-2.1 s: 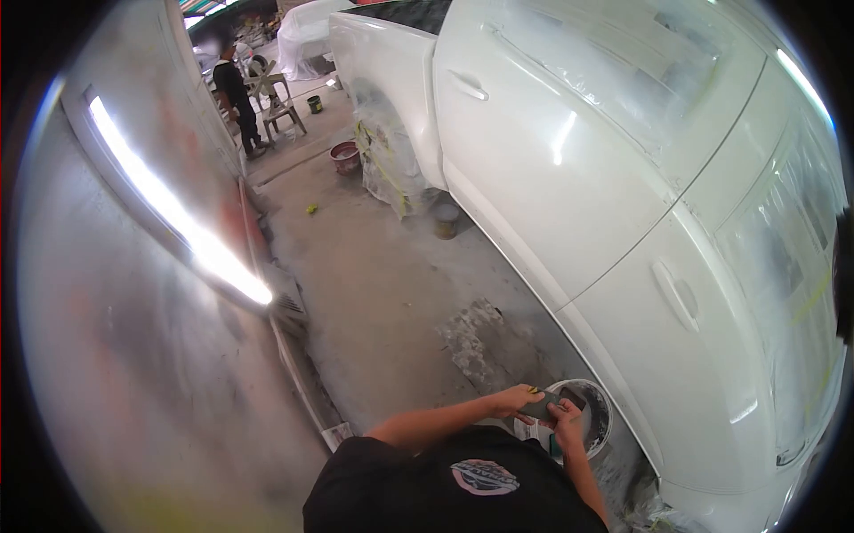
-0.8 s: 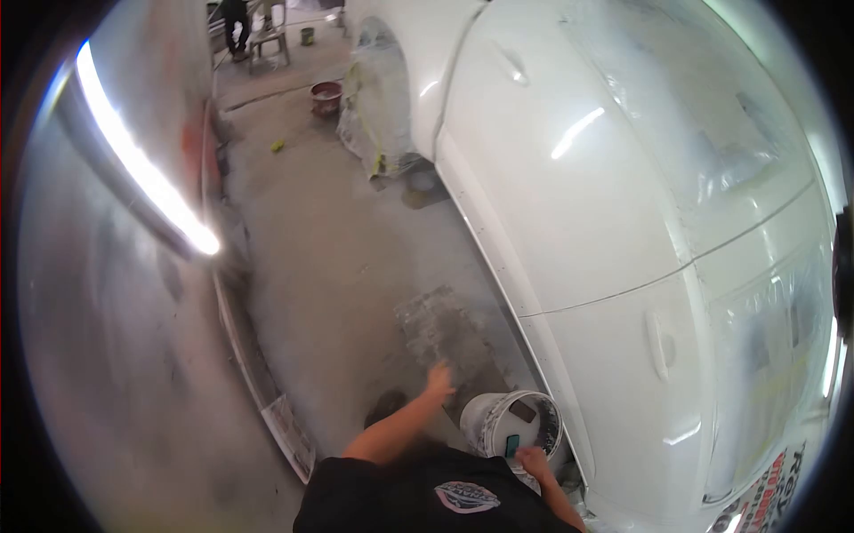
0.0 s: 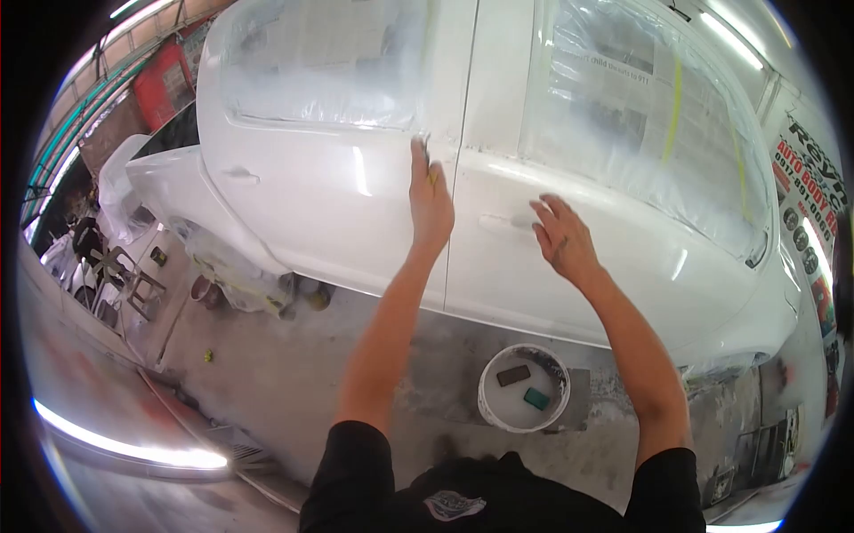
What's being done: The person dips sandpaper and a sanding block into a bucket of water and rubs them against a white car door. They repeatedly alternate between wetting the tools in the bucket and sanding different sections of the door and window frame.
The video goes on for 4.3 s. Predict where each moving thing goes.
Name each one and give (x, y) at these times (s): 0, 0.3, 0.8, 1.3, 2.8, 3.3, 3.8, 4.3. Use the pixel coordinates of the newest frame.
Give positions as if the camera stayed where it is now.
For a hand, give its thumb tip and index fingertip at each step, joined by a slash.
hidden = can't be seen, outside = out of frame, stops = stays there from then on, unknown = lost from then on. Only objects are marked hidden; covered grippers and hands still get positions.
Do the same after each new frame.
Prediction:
gray sandpaper wrapped around a yellow sanding pad: (426, 157) (495, 62) (500, 108) (503, 85) outside outside outside outside
left hand: (435, 165)/(418, 142) (503, 76)/(496, 42) (516, 132)/(512, 100) (516, 107)/(515, 76) (544, 7)/outside outside outside (480, 9)/outside
right hand: (538, 229)/(535, 207) (531, 208)/(528, 175) (529, 208)/(527, 174) (529, 207)/(527, 173) (536, 205)/(534, 177) (537, 202)/(535, 176) (535, 199)/(531, 174) (534, 201)/(528, 173)

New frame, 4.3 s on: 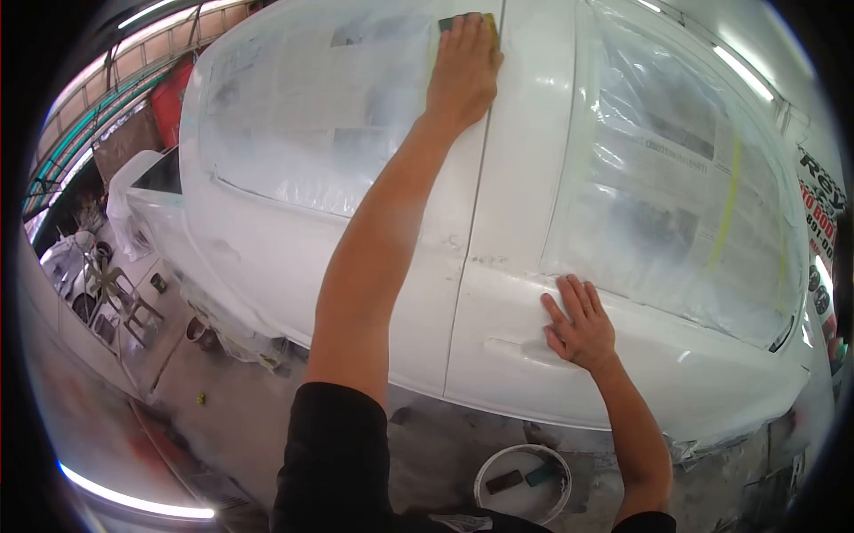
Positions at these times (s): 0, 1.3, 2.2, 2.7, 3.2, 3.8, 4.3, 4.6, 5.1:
gray sandpaper wrapped around a yellow sanding pad: (468, 35) (453, 147) (442, 210) (463, 219) (439, 176) (454, 172) (537, 74) (514, 218) (527, 180)
left hand: (495, 60)/(488, 27) (498, 157)/(466, 122) (474, 205)/(441, 192) (493, 222)/(459, 205) (472, 170)/(439, 152) (486, 178)/(459, 148) (564, 96)/(556, 57) (522, 248)/(532, 209) (552, 201)/(535, 159)

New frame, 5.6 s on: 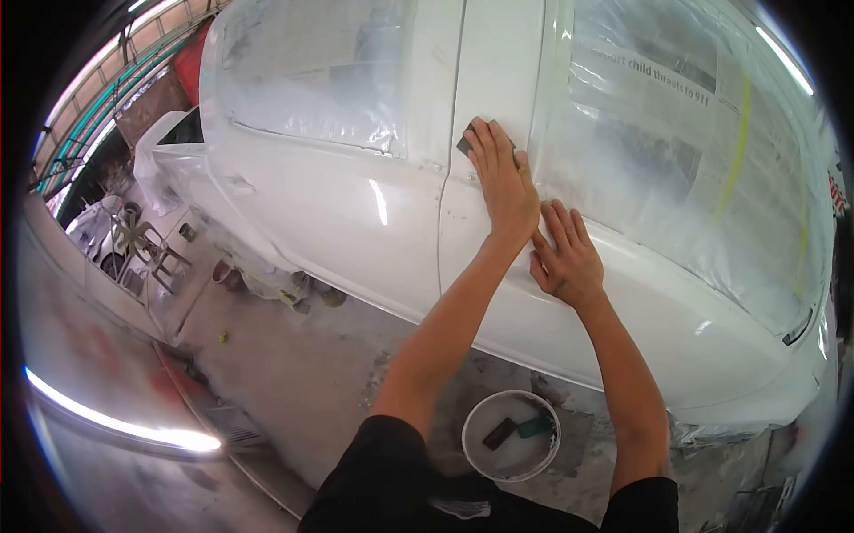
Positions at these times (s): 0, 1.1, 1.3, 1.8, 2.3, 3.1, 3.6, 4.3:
gray sandpaper wrapped around a yellow sanding pad: (483, 143) (425, 287) (450, 107) (462, 66) (451, 151) (418, 111) (417, 148) (499, 130)
left hand: (518, 153)/(492, 121) (401, 273)/(411, 270) (394, 306)/(405, 297) (368, 454)/(371, 455) (358, 444)/(363, 445) (355, 446)/(360, 447) (355, 458)/(359, 461) (361, 457)/(365, 460)
right hand: (539, 253)/(530, 220) (399, 276)/(419, 270) (424, 112)/(445, 100) (426, 60)/(446, 57) (434, 146)/(441, 137) (400, 120)/(411, 106) (414, 157)/(419, 142) (474, 119)/(488, 103)

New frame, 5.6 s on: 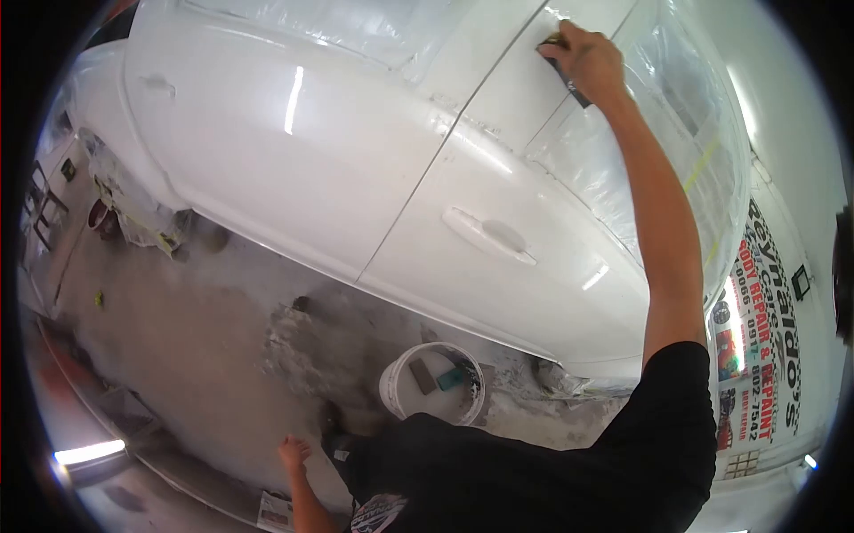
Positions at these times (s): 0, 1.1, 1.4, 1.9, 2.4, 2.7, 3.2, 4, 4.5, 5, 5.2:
gray sandpaper wrapped around a yellow sanding pad: (564, 65) (569, 101) (546, 134) (566, 211) (584, 224) (527, 176) (528, 177) (599, 241) (609, 253) (588, 227) (615, 253)
left hand: (293, 435)/(296, 434) (298, 447)/(301, 448) (299, 439)/(297, 438) (308, 369)/(309, 367) (552, 358)/(563, 325) (680, 424)/(718, 418) (489, 378)/(522, 333) (545, 131)/(556, 108) (538, 149)/(554, 122) (527, 143)/(543, 117) (525, 141)/(540, 115)
right hand: (533, 55)/(544, 49) (552, 89)/(560, 85) (552, 140)/(548, 128) (549, 219)/(554, 196) (570, 228)/(573, 206) (505, 178)/(512, 158) (502, 171)/(507, 150) (586, 237)/(587, 230) (597, 254)/(600, 242) (574, 234)/(575, 225) (596, 246)/(610, 233)

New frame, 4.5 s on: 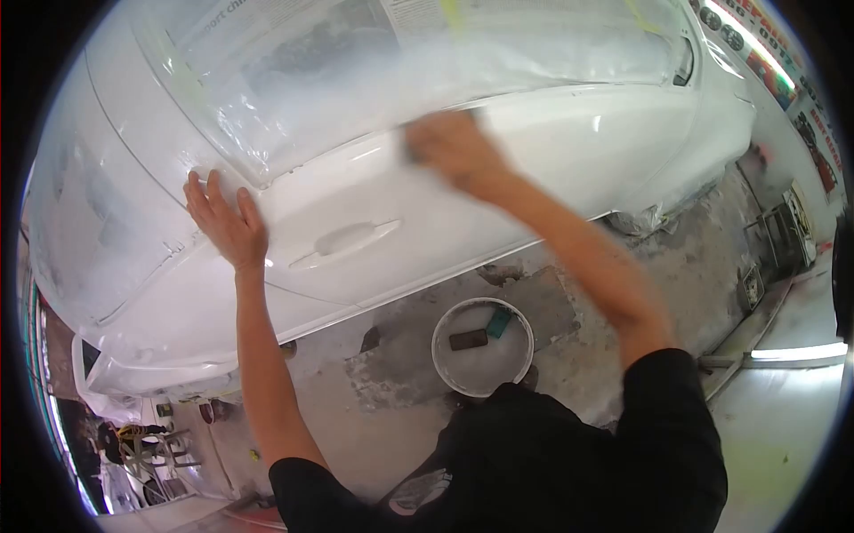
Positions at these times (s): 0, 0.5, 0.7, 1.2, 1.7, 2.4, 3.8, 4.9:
gray sandpaper wrapped around a yellow sanding pad: (442, 136) (374, 152) (445, 130) (503, 123) (544, 120) (537, 114) (675, 110) (708, 105)
left hand: (244, 187)/(216, 168) (239, 191)/(214, 171) (236, 193)/(212, 174) (231, 198)/(211, 178) (238, 194)/(215, 173) (301, 167)/(283, 140) (306, 163)/(287, 139) (445, 93)/(414, 71)
right hand: (427, 154)/(415, 140) (364, 180)/(357, 170) (421, 146)/(408, 122) (459, 145)/(451, 122) (508, 130)/(504, 119) (524, 126)/(517, 115) (656, 102)/(654, 92) (693, 104)/(691, 94)

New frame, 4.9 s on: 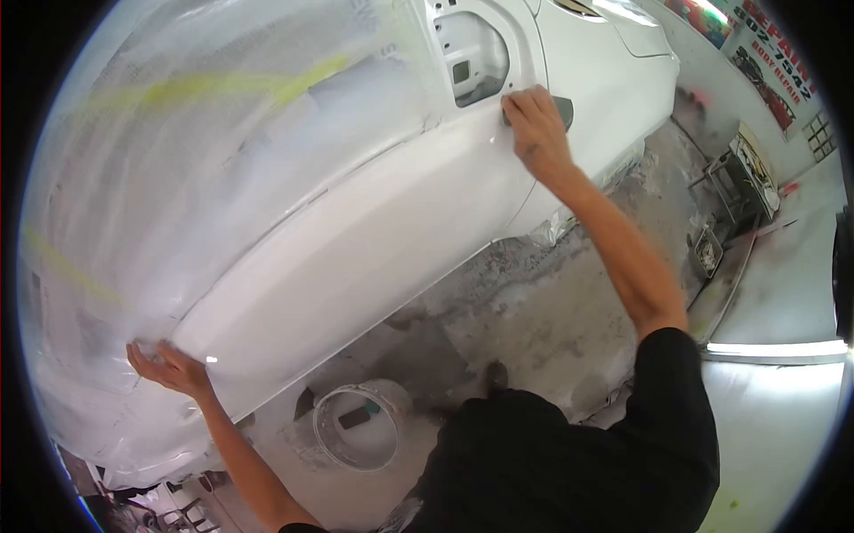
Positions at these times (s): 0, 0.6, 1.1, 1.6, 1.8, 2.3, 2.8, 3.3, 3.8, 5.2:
gray sandpaper wrapped around a yellow sanding pad: (544, 111) (504, 122) (533, 48) (532, 90) (520, 33) (487, 8) outside (492, 14) outside (529, 40)
right hand: (513, 120)/(504, 104) (493, 129)/(478, 114) (513, 31)/(538, 32) (518, 64)/(540, 72) (500, 18)/(524, 22) outside outside outside outside (504, 26)/(517, 18)

